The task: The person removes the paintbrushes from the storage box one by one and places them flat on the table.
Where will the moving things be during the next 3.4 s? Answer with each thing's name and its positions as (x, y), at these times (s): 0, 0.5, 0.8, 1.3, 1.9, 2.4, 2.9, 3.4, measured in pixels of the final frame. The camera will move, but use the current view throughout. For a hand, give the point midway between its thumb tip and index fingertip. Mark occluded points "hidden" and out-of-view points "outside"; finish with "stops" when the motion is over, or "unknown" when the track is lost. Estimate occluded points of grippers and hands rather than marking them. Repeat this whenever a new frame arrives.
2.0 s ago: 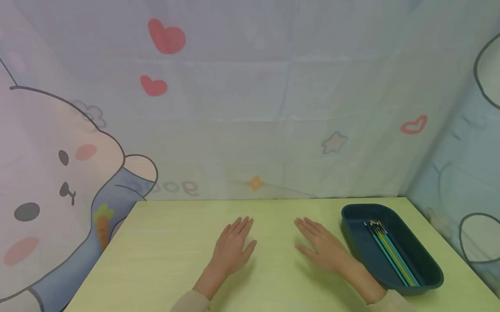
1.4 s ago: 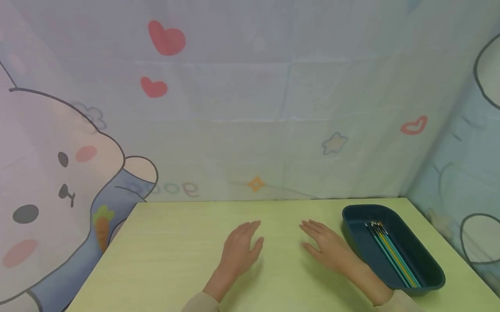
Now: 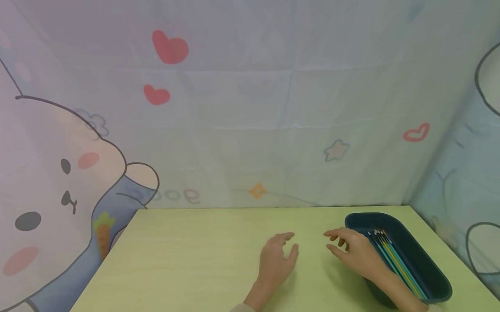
left hand: (291, 235) (304, 231) (309, 230) (315, 226) (321, 224) (330, 227) (338, 229) (346, 234)
right hand: (319, 236) (331, 234) (338, 232) (345, 229) (355, 225) (364, 222) (374, 222) (385, 225)

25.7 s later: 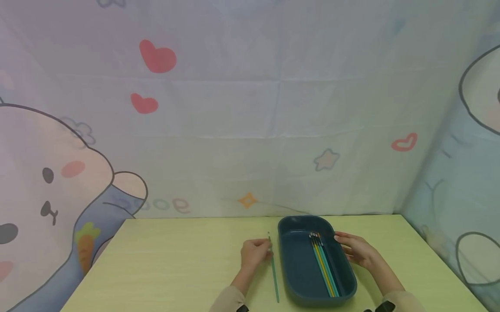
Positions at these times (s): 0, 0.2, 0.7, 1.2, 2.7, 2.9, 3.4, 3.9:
left hand: (267, 237) (269, 236) (274, 231) (282, 229) (301, 229) (304, 229) (308, 233) (309, 237)

